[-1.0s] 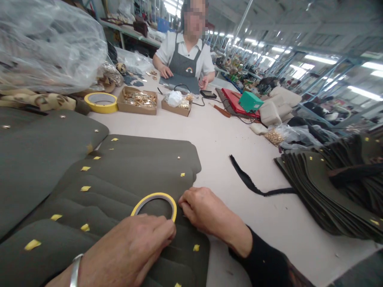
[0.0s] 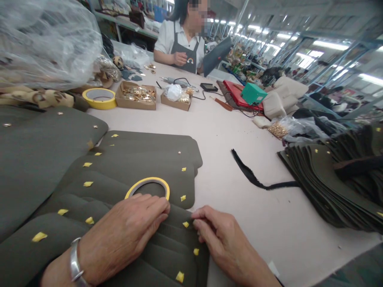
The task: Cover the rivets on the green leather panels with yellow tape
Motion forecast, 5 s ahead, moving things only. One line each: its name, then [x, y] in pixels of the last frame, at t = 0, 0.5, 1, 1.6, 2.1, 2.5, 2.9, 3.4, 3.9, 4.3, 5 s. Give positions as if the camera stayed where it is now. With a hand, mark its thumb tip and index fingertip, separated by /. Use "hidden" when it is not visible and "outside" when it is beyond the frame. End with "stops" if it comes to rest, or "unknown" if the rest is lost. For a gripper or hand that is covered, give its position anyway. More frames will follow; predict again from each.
yellow tape roll: [148, 194] [144, 180] [143, 191] [143, 189] [139, 196] [137, 198] [145, 180] [150, 178] [148, 180] stops
small piece of yellow tape: hidden hidden hidden hidden hidden hidden [181, 199] [176, 191] [167, 205] [158, 218] [158, 218]
left hand: [163, 215]/[164, 223] [155, 198]/[162, 200] [161, 202]/[164, 208] [158, 203]/[171, 177] [160, 214]/[174, 187] [159, 211]/[164, 213] [165, 192]/[168, 196] [169, 189]/[171, 192] [165, 194]/[170, 196] [167, 195]/[170, 197] [161, 189]/[174, 172]
right hand: [198, 222]/[190, 222] [185, 169]/[180, 160] [179, 188]/[176, 175] [170, 209]/[161, 206] [173, 211]/[162, 216] [177, 212]/[167, 220] [188, 174]/[187, 176] [186, 176]/[185, 177] [187, 188]/[184, 194] [190, 184]/[188, 180] [184, 188]/[185, 198]

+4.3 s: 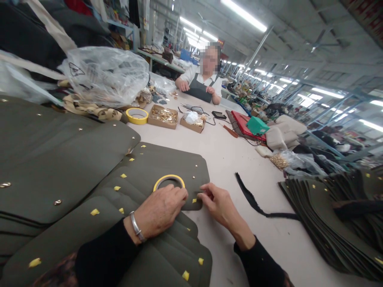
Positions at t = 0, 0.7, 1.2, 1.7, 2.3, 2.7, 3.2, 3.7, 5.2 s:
yellow tape roll: [169, 187] [172, 184] [176, 186] [176, 185] [168, 185] [168, 185] [167, 187] [173, 187] [177, 174]
small piece of yellow tape: hidden hidden hidden [202, 181] [192, 179] [197, 187] stops
left hand: [182, 201]/[184, 204] [182, 194]/[192, 182] [185, 198]/[193, 187] [188, 195]/[188, 200] [176, 199]/[179, 202] [175, 200]/[180, 203] [180, 199]/[181, 203] [184, 195]/[192, 180] [187, 186]/[189, 189]
right hand: [200, 197]/[198, 192] [194, 199]/[194, 208] [196, 199]/[189, 202] [198, 187]/[196, 190] [195, 181]/[192, 185] [199, 178]/[198, 176] [196, 183]/[193, 189] [194, 193]/[188, 189] [202, 186]/[201, 188]

